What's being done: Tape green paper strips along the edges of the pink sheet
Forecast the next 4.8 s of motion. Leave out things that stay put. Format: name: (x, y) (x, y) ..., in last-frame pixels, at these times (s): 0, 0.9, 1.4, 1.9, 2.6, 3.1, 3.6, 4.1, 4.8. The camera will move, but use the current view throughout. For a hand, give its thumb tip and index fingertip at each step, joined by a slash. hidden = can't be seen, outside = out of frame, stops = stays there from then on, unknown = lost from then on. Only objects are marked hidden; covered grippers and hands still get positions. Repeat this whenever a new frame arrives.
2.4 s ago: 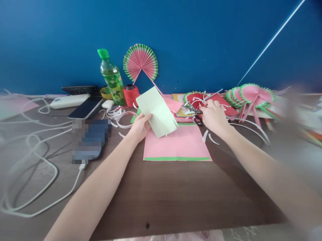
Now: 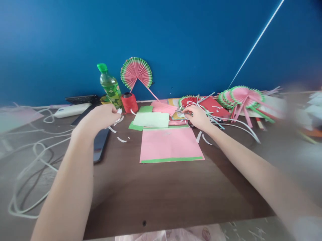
white tape roll: (118, 120) (116, 125) (115, 129) (131, 136) (131, 135) (129, 133) (126, 130) (148, 115) (150, 115)
light green paper strip: (169, 135) (169, 135) (169, 135) (162, 136) (147, 137) stops
light green paper strip: (183, 114) (186, 95) (169, 125) (165, 130) (162, 125) (169, 135) stops
left hand: (119, 118)/(117, 119) (125, 115)/(125, 119) (130, 120)/(128, 128) (142, 132)/(137, 135) (142, 129)/(141, 134) unknown
right hand: (185, 114)/(181, 114) (177, 85)/(174, 83) (171, 123)/(170, 124) (167, 139)/(165, 142) (156, 118)/(158, 119) (159, 131)/(153, 132) (157, 130)/(154, 130) (152, 115)/(152, 107) (154, 111)/(152, 110)

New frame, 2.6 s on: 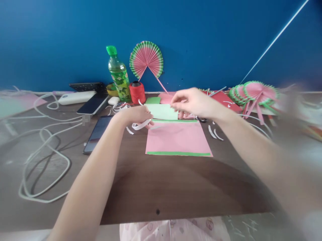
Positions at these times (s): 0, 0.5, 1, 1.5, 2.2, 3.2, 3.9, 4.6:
white tape roll: (142, 125) (140, 121) (137, 118) (162, 103) (165, 104) (169, 106) (166, 105) (157, 106)
light green paper strip: (178, 114) (181, 127) stops
right hand: (170, 107)/(172, 108) (168, 123)/(162, 123) (167, 122)/(164, 121) (165, 104)/(166, 95) (168, 100)/(165, 99) (169, 97)/(176, 97) (173, 91)/(177, 94) (175, 86)/(180, 89)

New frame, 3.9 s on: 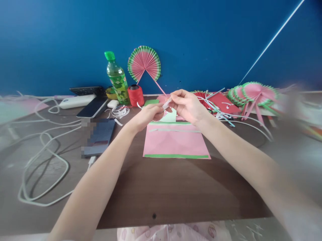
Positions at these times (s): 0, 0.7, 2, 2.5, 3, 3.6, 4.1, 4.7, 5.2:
white tape roll: (162, 108) (154, 109) (134, 120) stops
piece of white tape: (168, 102) (168, 98) (167, 122) (166, 124) stops
left hand: (164, 109)/(168, 114) (154, 107)/(157, 114) (166, 124)/(165, 123) (168, 122)/(167, 123) (168, 121)/(167, 123) (168, 122)/(167, 123) (167, 123)/(167, 125) (169, 122)/(167, 124) (168, 124)/(166, 127)
right hand: (169, 94)/(174, 97) (171, 90)/(176, 92) (166, 119)/(172, 112) (165, 120)/(171, 114) (165, 120)/(172, 114) (165, 121)/(171, 115) (165, 123)/(170, 116) (167, 124)/(170, 117) (168, 122)/(169, 119)

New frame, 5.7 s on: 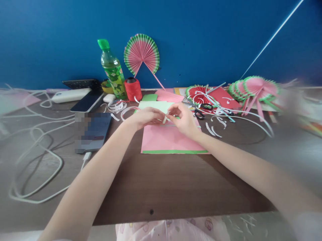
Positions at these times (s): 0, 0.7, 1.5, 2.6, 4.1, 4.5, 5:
light green paper strip: (172, 126) (172, 126) (172, 126) (172, 126) (160, 126) stops
piece of white tape: (165, 119) (167, 118) (167, 119) (168, 117) (157, 123) (156, 122) (159, 120)
left hand: (166, 121)/(167, 119) (167, 124)/(167, 122) (167, 126)/(167, 125) (167, 120)/(166, 123) (157, 128)/(152, 129) (155, 127)/(153, 129) (158, 120)/(157, 125)
right hand: (168, 116)/(169, 112) (168, 114)/(170, 114) (167, 114)/(170, 114) (168, 113)/(173, 111) (162, 127)/(161, 126) (165, 127)/(159, 127) (166, 125)/(162, 124)

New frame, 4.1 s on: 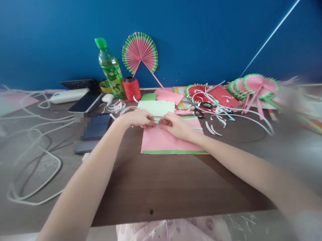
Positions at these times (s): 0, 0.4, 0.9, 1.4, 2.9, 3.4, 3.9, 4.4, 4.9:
light green paper strip: (159, 125) (158, 124) (160, 125) (165, 119) (164, 121) stops
piece of white tape: (156, 123) (155, 122) (158, 120) (163, 121) stops
left hand: (156, 127)/(151, 129) (154, 127)/(152, 129) (157, 120)/(156, 124) (163, 122)/(161, 126) stops
right hand: (162, 126)/(160, 125) (164, 126)/(158, 126) (165, 125)/(161, 123) (167, 117)/(169, 113) (167, 121)/(166, 119) (167, 121)/(166, 120) (167, 121)/(166, 120) (167, 120)/(166, 119) (166, 123)/(162, 119)

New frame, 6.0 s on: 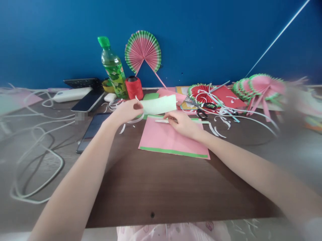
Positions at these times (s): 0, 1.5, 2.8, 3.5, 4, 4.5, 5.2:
light green paper sheet: (158, 105) (150, 105) stops
white tape roll: (134, 117) (162, 107) (165, 106) (164, 107) (166, 107) stops
light green paper strip: (164, 121) (172, 119) hidden hidden hidden hidden hidden
left hand: (143, 113)/(142, 111) (168, 118)/(171, 103) (167, 115)/(169, 109) (168, 115)/(168, 108) (168, 116)/(169, 111) (167, 111)/(170, 108) (171, 116)/(173, 107)
right hand: (170, 120)/(163, 121) (167, 120)/(161, 111) (171, 112)/(173, 115) (172, 112)/(172, 114) (172, 113)/(173, 116) (172, 114)/(173, 117) (172, 113)/(172, 115)

